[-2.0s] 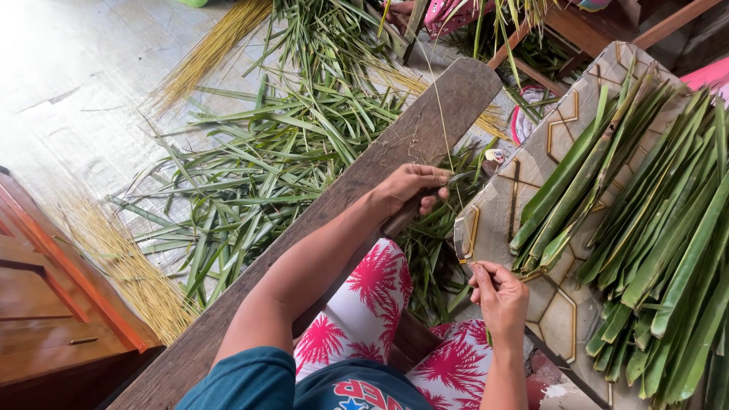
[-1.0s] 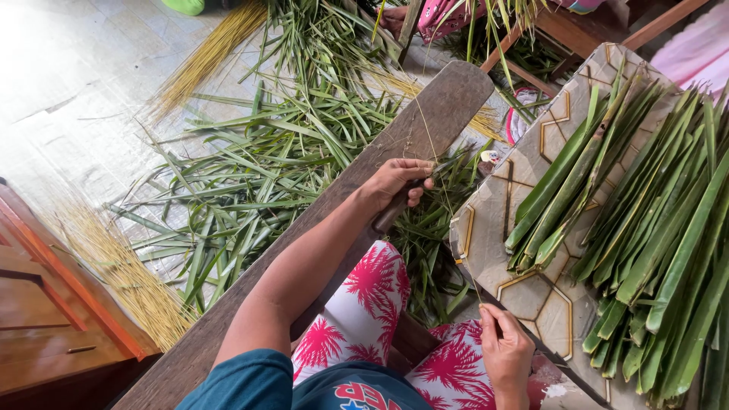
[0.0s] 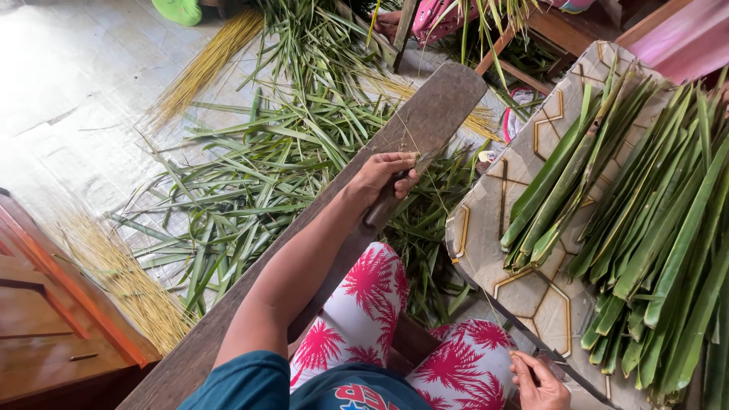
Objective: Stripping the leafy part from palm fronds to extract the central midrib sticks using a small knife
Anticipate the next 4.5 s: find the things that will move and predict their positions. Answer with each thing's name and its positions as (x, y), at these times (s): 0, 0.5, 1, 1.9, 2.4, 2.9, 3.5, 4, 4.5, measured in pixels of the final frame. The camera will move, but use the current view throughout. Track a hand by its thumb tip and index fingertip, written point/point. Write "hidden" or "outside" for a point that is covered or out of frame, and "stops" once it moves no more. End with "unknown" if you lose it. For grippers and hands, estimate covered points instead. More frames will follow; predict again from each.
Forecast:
small knife with dark handle: (390, 191) (388, 183) (381, 177) (412, 210) (422, 195) (422, 198) (418, 185) (434, 206) (429, 229)
thin palm midrib stick: (461, 262) (465, 271) (536, 358) (559, 276) (550, 257) (518, 248) (493, 226) (483, 227) (474, 227)
left hand: (411, 159)/(416, 159) (405, 152)/(409, 151) (390, 141)/(400, 134) (446, 190)/(448, 185) (442, 161)/(439, 165) (439, 164)/(444, 163) (435, 161)/(442, 161) (452, 187)/(459, 184) (455, 208)/(463, 203)
right hand: (514, 363)/(515, 354) (511, 377)/(509, 368) (531, 379)/(528, 368) (506, 244)/(510, 241) (490, 203)/(497, 202) (468, 204)/(470, 201) (482, 214)/(480, 201) (484, 210)/(477, 208) (472, 210)/(471, 210)

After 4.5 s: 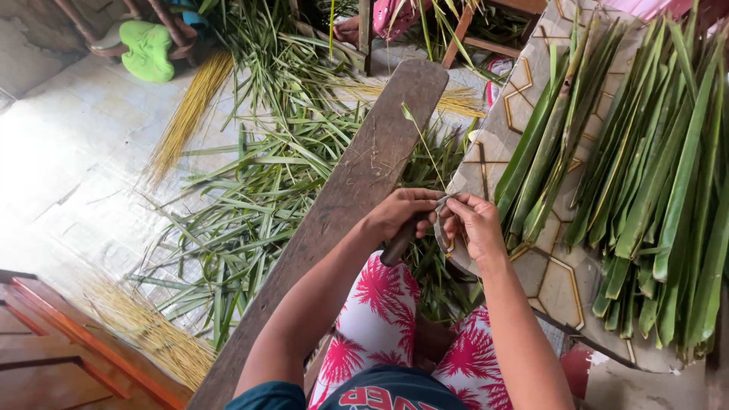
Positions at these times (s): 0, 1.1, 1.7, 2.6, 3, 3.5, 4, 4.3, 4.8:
small knife with dark handle: (412, 228) (375, 200) (383, 207) (388, 212) (377, 201) (362, 187) (397, 213) (392, 207) (382, 201)
thin palm midrib stick: (456, 216) (434, 212) (433, 213) (433, 213) (432, 214) (427, 217) (456, 272) (459, 271) (462, 270)
left hand: (433, 203)/(440, 195) (390, 167)/(394, 158) (402, 179)/(407, 172) (409, 191)/(414, 186) (394, 175)/(400, 167) (375, 155)/(378, 147) (418, 194)/(422, 189) (413, 187)/(417, 184) (400, 172)/(401, 161)
right hand: (450, 200)/(449, 200) (434, 208)/(431, 208) (432, 208)/(430, 208) (431, 207)/(430, 206) (429, 209)/(428, 209) (427, 216)/(425, 216) (434, 203)/(430, 207) (435, 205)/(430, 209) (432, 208)/(428, 213)

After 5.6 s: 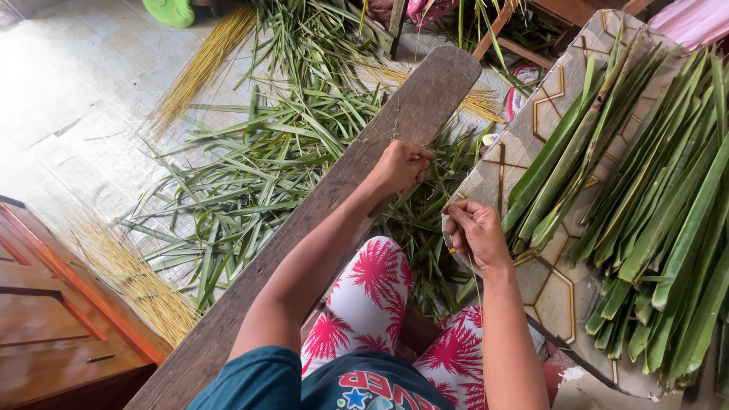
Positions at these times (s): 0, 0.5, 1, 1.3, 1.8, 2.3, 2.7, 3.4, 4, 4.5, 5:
small knife with dark handle: (399, 182) (394, 186) (416, 208) (413, 198) (401, 190) (400, 189) (398, 190) (418, 207) (403, 187) (405, 189) (407, 192)
left hand: (426, 163)/(433, 157) (418, 163)/(423, 154) (443, 192)/(451, 186) (436, 179)/(444, 166) (426, 165)/(435, 153) (424, 160)/(431, 151) (424, 166)/(441, 152) (446, 191)/(454, 186) (427, 163)/(433, 157) (427, 161)/(432, 153) (431, 170)/(436, 163)
right hand: (451, 207)/(447, 212) (460, 202)/(452, 205) (462, 199)/(454, 202) (457, 202)/(451, 205) (453, 204)/(447, 210) (451, 205)/(446, 210) (461, 201)/(454, 203) (462, 200)/(456, 201) (453, 204)/(449, 207) (452, 204)/(449, 207) (457, 201)/(454, 203)

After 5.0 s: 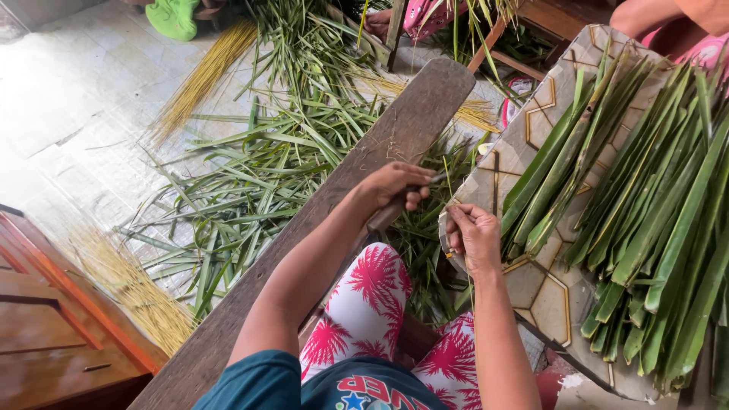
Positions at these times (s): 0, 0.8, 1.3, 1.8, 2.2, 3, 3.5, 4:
small knife with dark handle: (403, 199) (413, 215) (402, 196) (409, 202) (407, 201) (395, 192) (415, 217) (403, 196)
left hand: (426, 178)/(431, 171) (440, 196)/(444, 193) (423, 171)/(427, 166) (431, 183)/(438, 176) (426, 179)/(431, 173) (414, 162)/(418, 160) (444, 201)/(450, 196) (424, 169)/(428, 161)

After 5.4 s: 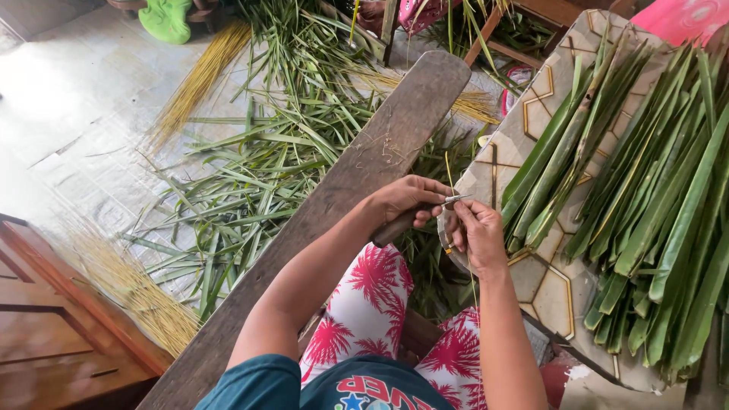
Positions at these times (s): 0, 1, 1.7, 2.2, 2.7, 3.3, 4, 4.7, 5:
small knife with dark handle: (413, 215) (389, 192) (401, 180) (424, 208) (420, 199) (431, 190) (396, 177) (246, 153) (104, 242)
thin palm midrib stick: (473, 282) (474, 281) (470, 279) (467, 270) (473, 273) (474, 274) (475, 269) (417, 173) (124, 149)
left hand: (442, 198)/(453, 193) (414, 165)/(420, 145) (414, 184)/(415, 194) (426, 216)/(422, 224) (420, 214)/(423, 213) (437, 208)/(443, 203) (443, 174)/(462, 173) (294, 125)/(300, 121) (116, 214)/(119, 215)
right hand: (459, 203)/(450, 207) (455, 206)/(448, 208) (453, 203)/(450, 207) (441, 207)/(444, 196) (442, 213)/(447, 197) (444, 210)/(446, 209) (439, 214)/(444, 214) (452, 209)/(439, 210) (452, 207)/(441, 209)

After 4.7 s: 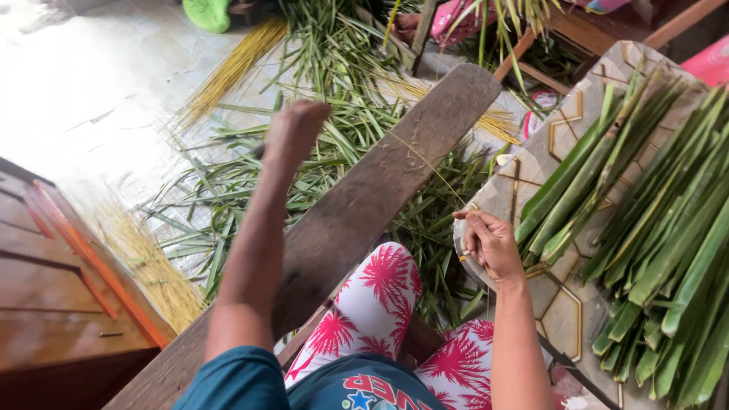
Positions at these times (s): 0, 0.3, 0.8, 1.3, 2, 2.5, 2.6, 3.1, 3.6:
small knife with dark handle: (273, 141) (126, 214) (131, 281) (168, 206) (425, 215) stops
thin palm midrib stick: (439, 177) (156, 127) hidden hidden hidden hidden hidden hidden hidden
green palm leaflet: hidden hidden hidden hidden hidden (640, 194) (638, 192) (654, 180) (656, 179)
left hand: (322, 119)/(329, 116) (141, 188)/(143, 190) (141, 279)/(123, 285) (168, 179)/(176, 162) (445, 193)/(450, 194) (446, 203)/(451, 202) (446, 204)/(451, 203) (448, 203)/(452, 206) (453, 203)/(455, 208)
right hand: (470, 215)/(457, 215) (470, 214)/(459, 215) (475, 211)/(465, 210) (466, 224)/(456, 224) (524, 255)/(520, 250) (578, 281)/(581, 288) (574, 273)/(582, 284) (609, 286)/(602, 286) (611, 290)/(605, 291)

